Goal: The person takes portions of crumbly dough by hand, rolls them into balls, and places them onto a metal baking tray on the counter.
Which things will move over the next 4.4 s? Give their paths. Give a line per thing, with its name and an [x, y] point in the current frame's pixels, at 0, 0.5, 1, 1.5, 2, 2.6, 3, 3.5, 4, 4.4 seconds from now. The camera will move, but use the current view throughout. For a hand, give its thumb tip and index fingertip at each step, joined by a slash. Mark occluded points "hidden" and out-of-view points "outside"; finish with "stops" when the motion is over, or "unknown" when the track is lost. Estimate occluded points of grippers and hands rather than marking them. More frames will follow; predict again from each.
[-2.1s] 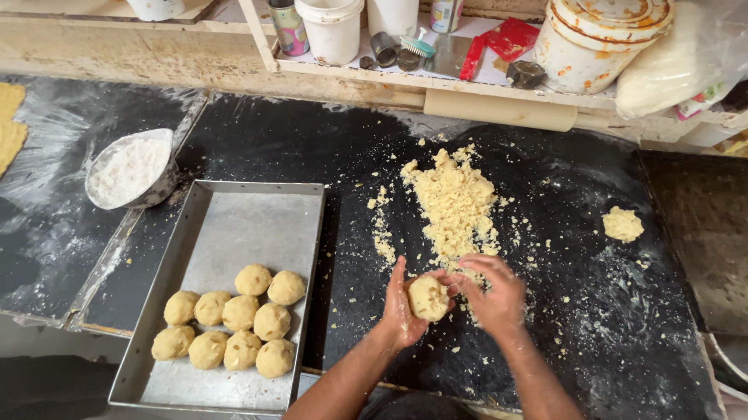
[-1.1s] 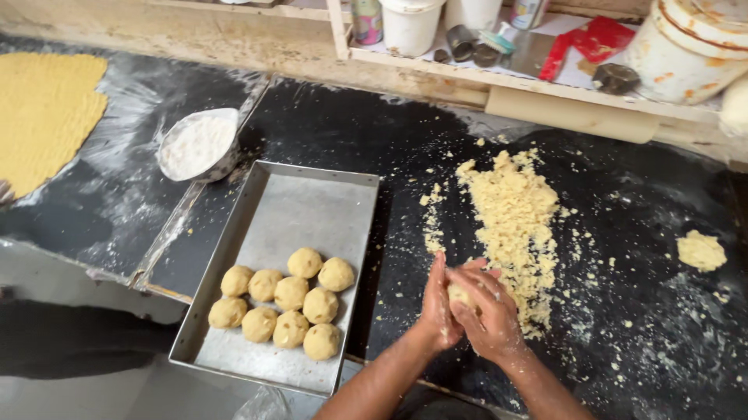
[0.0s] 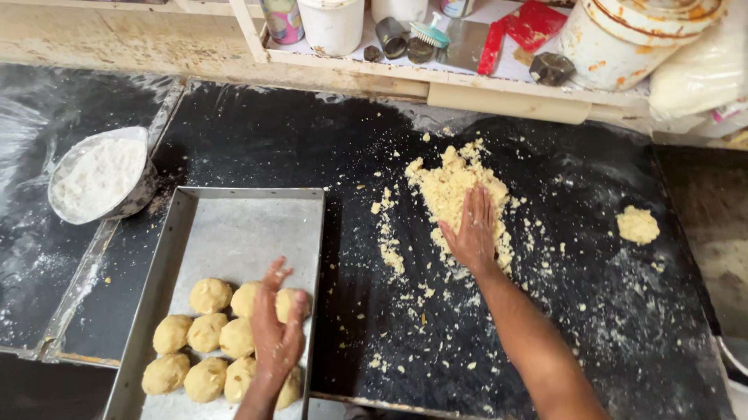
yellow dough ball: hidden hidden hidden [477, 298] [516, 294] [481, 315] [497, 343] [488, 341] [493, 336] [479, 348]
left hand: [301, 290]/[289, 269] [415, 279]/[413, 264] [451, 299]/[451, 286] [431, 264]/[468, 261] [459, 254]/[494, 255] [444, 268]/[471, 275] [444, 274]/[491, 276] [435, 275]/[479, 273] [465, 299]/[477, 279] [463, 302]/[469, 304]
right hand: [442, 219]/[472, 190] [453, 232]/[461, 225] [472, 317]/[474, 308] [487, 292]/[493, 265] [517, 269]/[495, 254] [484, 294]/[469, 279] [473, 323]/[472, 308] [478, 330]/[478, 301] [490, 319]/[482, 291] [486, 340]/[478, 324]

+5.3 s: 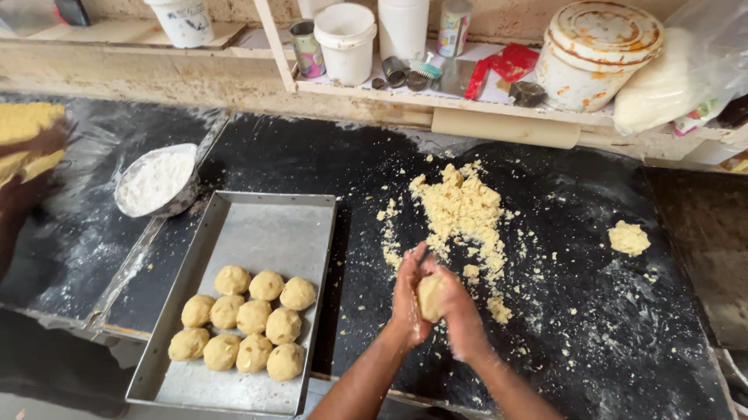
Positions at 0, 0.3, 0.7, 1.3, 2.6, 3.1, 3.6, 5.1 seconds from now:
yellow dough ball: [430, 297] [426, 309] [413, 293] [391, 296] [198, 283] stops
yellow dough ball: hidden hidden hidden hidden hidden [468, 270] [468, 284] [462, 292]
left hand: [405, 258]/[437, 255] [406, 263]/[453, 266] [406, 267]/[420, 269] [380, 268]/[385, 273] [311, 256]/[306, 242] [413, 262]/[414, 250] [447, 262]/[455, 257] [437, 262]/[458, 262]
right hand: [442, 288]/[435, 273] [419, 297]/[418, 292] [426, 298]/[422, 275] [445, 289]/[444, 280] [456, 190]/[467, 182] [457, 264]/[466, 260] [482, 278]/[480, 271] [484, 287]/[476, 269]

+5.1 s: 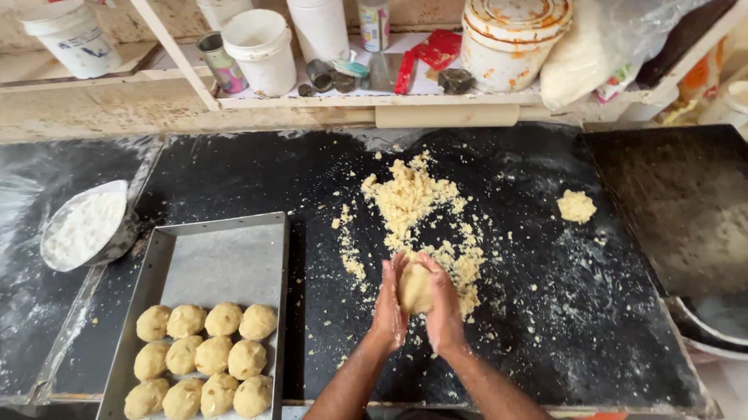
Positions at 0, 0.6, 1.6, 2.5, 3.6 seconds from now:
yellow dough ball: [415, 288] [407, 314] [394, 315] [385, 307] [426, 295]
left hand: [383, 263]/[408, 259] [372, 279]/[410, 283] [390, 282]/[397, 285] [336, 280]/[370, 268] [383, 277]/[387, 270]
right hand: [434, 280]/[425, 262] [409, 297]/[405, 294] [403, 320]/[391, 305] [387, 295]/[376, 287] [435, 256]/[436, 253]

